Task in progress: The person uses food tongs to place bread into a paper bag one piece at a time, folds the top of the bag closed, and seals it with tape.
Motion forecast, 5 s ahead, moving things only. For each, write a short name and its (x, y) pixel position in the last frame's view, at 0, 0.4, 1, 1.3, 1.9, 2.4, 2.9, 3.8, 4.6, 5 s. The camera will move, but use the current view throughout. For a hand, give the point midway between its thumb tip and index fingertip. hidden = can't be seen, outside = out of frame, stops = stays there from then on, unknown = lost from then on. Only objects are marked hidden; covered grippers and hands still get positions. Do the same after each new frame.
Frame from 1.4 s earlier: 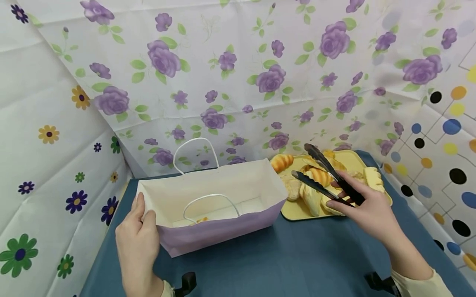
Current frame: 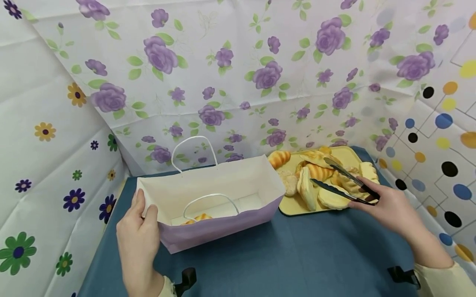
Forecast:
black-handled metal tongs: (347, 182) (357, 181) (356, 168) (352, 158) (344, 155) (342, 153) (340, 154) (346, 155) (349, 163) (355, 164)
golden braided bread: (318, 158) (318, 158) (318, 158) (318, 158) (318, 158) (318, 158) (318, 156) (323, 155) (322, 160) (327, 154)
right hand: (346, 188) (359, 186) (352, 169) (349, 160) (345, 154) (345, 151) (341, 150) (348, 153) (352, 165) (358, 167)

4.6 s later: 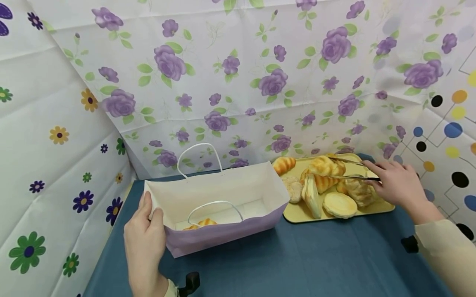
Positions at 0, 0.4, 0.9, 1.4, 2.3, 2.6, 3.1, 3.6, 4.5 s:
black-handled metal tongs: (356, 170) (361, 171) (363, 168) (356, 160) (303, 163) (283, 170) (270, 173) (265, 185) (256, 190)
golden braided bread: (327, 167) (332, 160) (332, 157) (322, 147) (260, 160) (240, 170) (227, 168) (223, 183) (223, 195)
right hand: (358, 172) (365, 174) (366, 173) (361, 164) (308, 162) (289, 170) (279, 174) (277, 185) (264, 189)

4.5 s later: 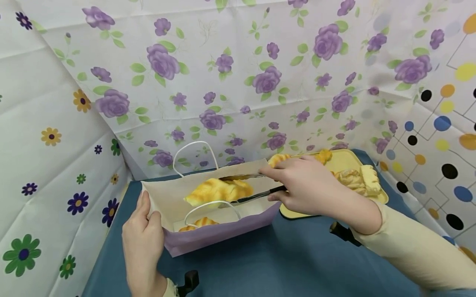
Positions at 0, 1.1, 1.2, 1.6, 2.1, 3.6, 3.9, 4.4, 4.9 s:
black-handled metal tongs: (251, 187) (230, 206) (230, 206) (233, 207) (233, 207) (234, 206) (233, 203) (238, 195) (245, 192)
golden braided bread: (219, 192) (211, 215) (211, 214) (214, 213) (216, 213) (221, 216) stops
right hand: (260, 185) (244, 199) (243, 198) (242, 197) (241, 198) (242, 202) (244, 196) (243, 197) (249, 192)

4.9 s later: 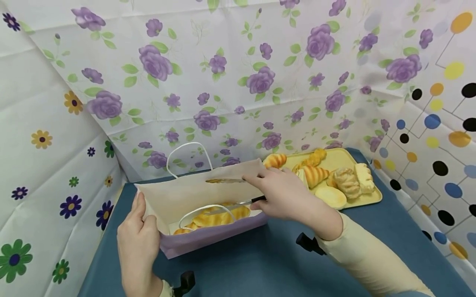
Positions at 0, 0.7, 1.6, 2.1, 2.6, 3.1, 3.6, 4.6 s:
black-handled metal tongs: (239, 192) (256, 180) (297, 173) (317, 184) (323, 190) (330, 188) (340, 189) (354, 189)
right hand: (244, 193) (262, 181) (298, 179) (317, 189) (323, 193) (329, 192) (340, 192) (357, 192)

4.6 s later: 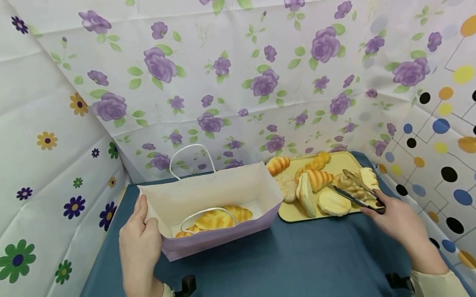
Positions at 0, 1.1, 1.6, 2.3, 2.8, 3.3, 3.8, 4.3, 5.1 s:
black-handled metal tongs: (358, 193) (371, 196) (374, 196) (370, 189) (365, 186) (356, 180) (338, 166) (309, 160) (251, 185)
pale twisted bread roll: (351, 186) (351, 186) (352, 185) (350, 175) (344, 169) (331, 166) (303, 153) (266, 154) (221, 194)
right hand: (362, 197) (372, 203) (372, 200) (372, 195) (366, 191) (357, 184) (340, 170) (309, 161) (254, 182)

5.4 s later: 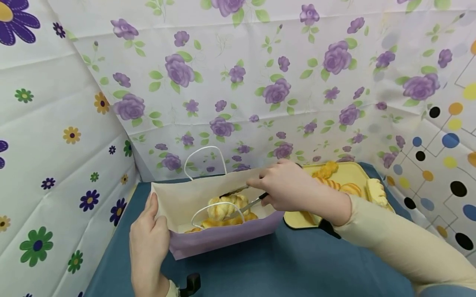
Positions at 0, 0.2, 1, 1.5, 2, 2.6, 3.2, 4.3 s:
black-handled metal tongs: (247, 198) (245, 205) (258, 200) (256, 201) (255, 202) (253, 191) (270, 187) (361, 174)
pale twisted bread roll: (227, 207) (224, 217) (249, 205) (241, 210) stops
right hand: (252, 194) (249, 202) (268, 188) (270, 195) (270, 195) (259, 192) (275, 188) (361, 179)

